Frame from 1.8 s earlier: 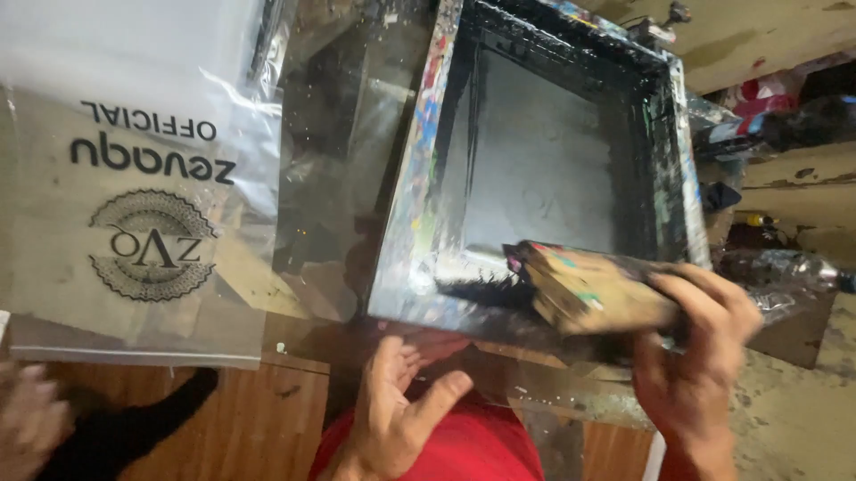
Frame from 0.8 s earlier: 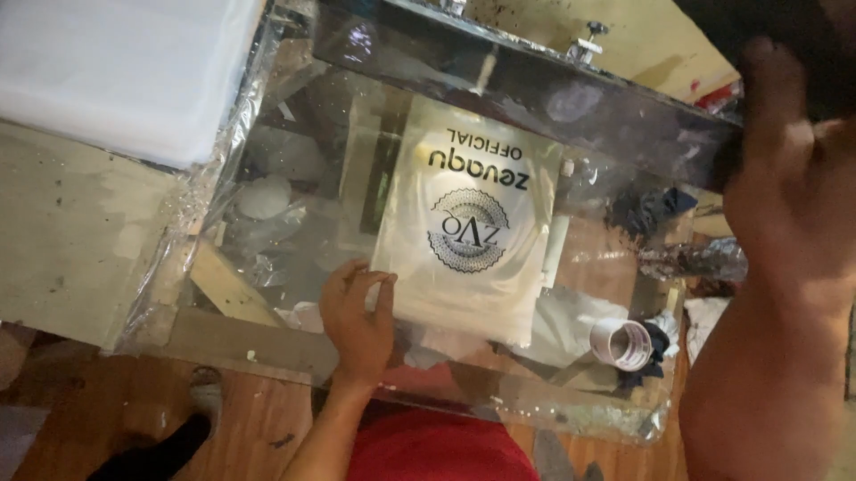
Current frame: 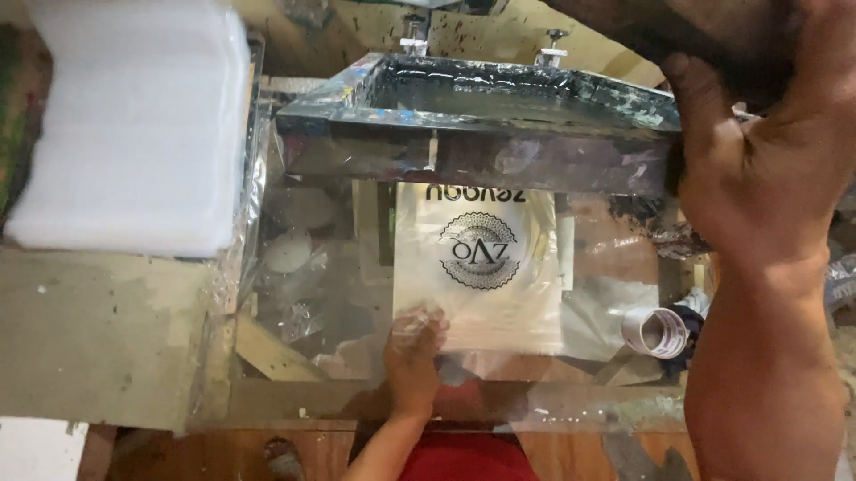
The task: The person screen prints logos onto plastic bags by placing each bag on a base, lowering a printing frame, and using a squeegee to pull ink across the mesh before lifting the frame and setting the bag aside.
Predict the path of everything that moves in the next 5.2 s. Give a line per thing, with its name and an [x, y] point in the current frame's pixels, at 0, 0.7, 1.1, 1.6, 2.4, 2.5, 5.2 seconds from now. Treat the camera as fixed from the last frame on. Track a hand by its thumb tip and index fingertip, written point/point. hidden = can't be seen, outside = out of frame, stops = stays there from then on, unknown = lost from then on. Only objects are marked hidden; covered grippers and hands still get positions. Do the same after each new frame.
wooden squeegee: [709, 40] [608, 119] [551, 284] [503, 302] [480, 117] [478, 119] [685, 168]
paint-stained screen printing frame: [488, 120] [483, 159] [471, 209] [475, 210] [473, 207] [471, 208] [491, 178]
clear plastic zip bag: [477, 250] [269, 312] [240, 357] hidden hidden hidden hidden
clear plastic zip bag: hidden [451, 286] hidden hidden hidden hidden [227, 327]
left hand: [434, 321]/[428, 308] [205, 413]/[178, 403] [398, 407]/[348, 404] [421, 365]/[405, 383] [420, 364]/[414, 388] [421, 364]/[408, 391] [171, 433]/[133, 438]
right hand: [682, 52]/outside [628, 152]/[681, 115] [584, 307]/[584, 284] [499, 312]/[486, 280] [473, 146]/[464, 100] [472, 149]/[463, 101] [613, 128]/[685, 102]

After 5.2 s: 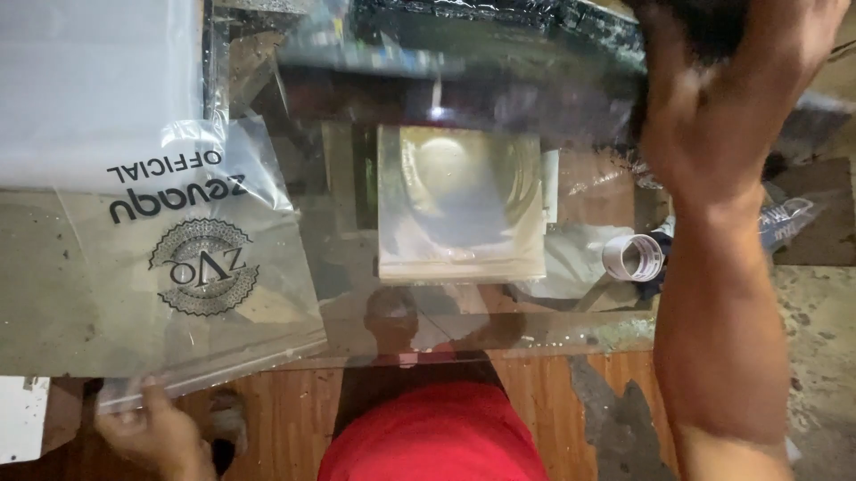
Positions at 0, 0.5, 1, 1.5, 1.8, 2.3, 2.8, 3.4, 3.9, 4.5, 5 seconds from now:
wooden squeegee: [716, 27] [524, 201] [468, 30] [489, 229] [485, 218] [457, 46] [519, 196] hidden hidden outside [575, 119]
paint-stained screen printing frame: [502, 60] [463, 129] [457, 147] [462, 148] [462, 148] [447, 145] [448, 107] [501, 48] [493, 35] [480, 13] [467, 99]
clear plastic zip bag: [203, 267] [168, 247] [168, 247] [168, 247] hidden hidden hidden hidden hidden hidden hidden
clear plastic zip bag: [460, 198] hidden hidden hidden hidden hidden hidden [460, 184] [465, 173] [306, 241] [241, 270]
left hand: [151, 382]/[109, 388] [421, 312]/[399, 314] [409, 309]/[392, 329] [405, 303]/[395, 322] [410, 299]/[402, 306] [404, 295]/[389, 328] [428, 306]/[420, 285] [403, 267]/[370, 236] [402, 244]/[399, 236] [219, 347]/[209, 345] [364, 325]/[327, 293]
right hand: outside [546, 219]/[538, 188] [466, 48]/[451, 12] [483, 234]/[468, 209] [479, 238]/[465, 200] [452, 86]/[443, 27] [555, 196]/[540, 156] [695, 20]/outside unknown

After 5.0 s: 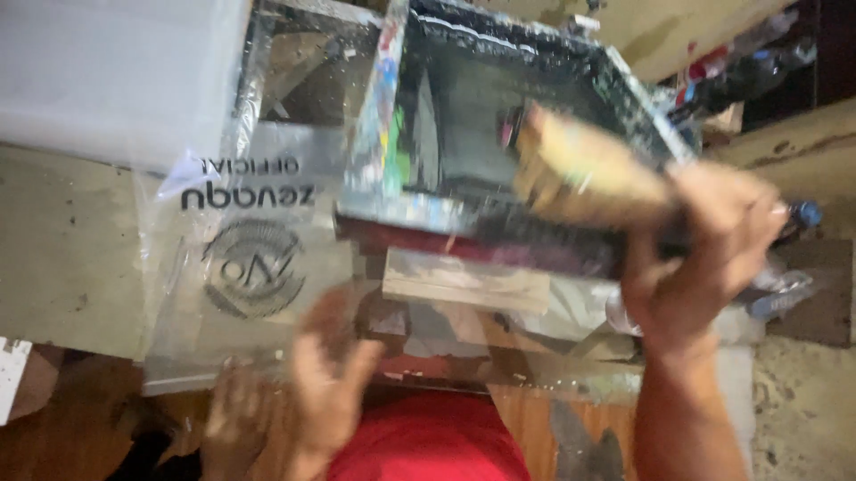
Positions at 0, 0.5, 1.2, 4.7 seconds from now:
wooden squeegee: [622, 180] [521, 258] [526, 162] [804, 74]
paint-stained screen printing frame: [515, 140] [495, 166] [488, 168] [571, 83]
clear plastic zip bag: [465, 278] hidden hidden [245, 252]
left hand: [366, 343]/[332, 302] [423, 339]/[397, 340] [406, 316]/[394, 327] [90, 349]/[80, 346]
right hand: [657, 197]/[677, 166] [522, 259]/[506, 227] [524, 183]/[518, 140] [711, 37]/outside

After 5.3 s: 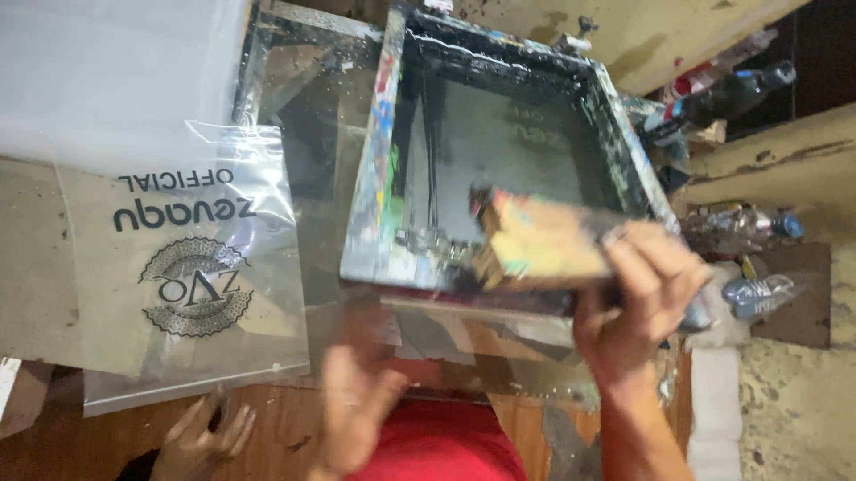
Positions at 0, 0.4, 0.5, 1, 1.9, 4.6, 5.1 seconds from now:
wooden squeegee: [575, 250] [530, 120] [521, 87] [507, 216] [500, 104] hidden hidden
paint-stained screen printing frame: [502, 160] [484, 184] [480, 191] [484, 180] [471, 182] hidden [538, 103]
left hand: [385, 373]/[350, 312] [411, 354]/[383, 361] [411, 352]/[380, 363] [407, 340]/[386, 357] [407, 327]/[409, 332] [408, 316]/[385, 285] [403, 278]/[392, 267]
right hand: [605, 263]/[609, 239] [535, 142]/[525, 99] [519, 106]/[508, 63] [502, 221]/[487, 190] [494, 130]/[495, 88] unknown

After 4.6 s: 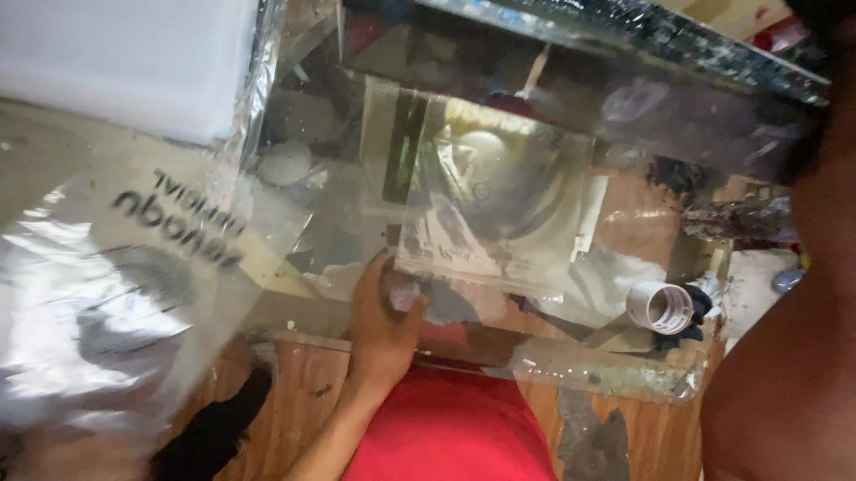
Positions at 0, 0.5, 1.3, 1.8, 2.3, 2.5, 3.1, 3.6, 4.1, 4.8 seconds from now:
wooden squeegee: hidden hidden [727, 111] [543, 269] [555, 55] outside [525, 229] [530, 218] [545, 36] [681, 180]
paint-stained screen printing frame: hidden [570, 55] [579, 95] [514, 151] [509, 150] [502, 156] [509, 141] [504, 143] [507, 150] [531, 152]
clear plastic zip bag: [495, 200] [501, 205] [507, 264] hidden hidden hidden hidden hidden hidden hidden
left hand: [417, 289]/[396, 255] [417, 248]/[406, 237] [440, 296]/[412, 247] [428, 330]/[393, 326] [423, 323]/[390, 327] [424, 320]/[406, 301] [424, 310]/[400, 304] [424, 311]/[388, 321] [425, 311]/[405, 310] [446, 341]/[430, 275]

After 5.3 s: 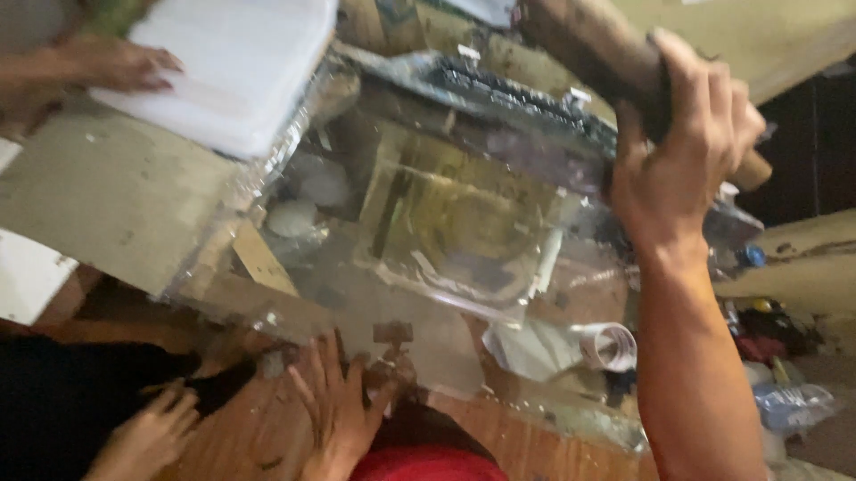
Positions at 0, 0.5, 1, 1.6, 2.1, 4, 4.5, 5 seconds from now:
wooden squeegee: [635, 73] [654, 68] [666, 69] [657, 75] [656, 88] [615, 58] [618, 42] [626, 37]
paint-stained screen printing frame: [522, 120] [540, 131] [543, 125] [532, 111] [557, 127] [509, 131] [525, 127] [523, 131]
left hand: [391, 388]/[367, 357] [416, 389]/[391, 352] [390, 385]/[363, 346] [380, 362]/[351, 324] [395, 367]/[367, 329] [193, 297]/[232, 287] [166, 351]/[195, 348] [201, 342]/[209, 326]
right hand: [624, 110]/[658, 43] [638, 108]/[676, 29] [639, 95]/[684, 20] [633, 107]/[673, 42] [634, 112]/[684, 46] [639, 117]/[659, 46] [646, 99]/[651, 120] [648, 94]/[669, 115]

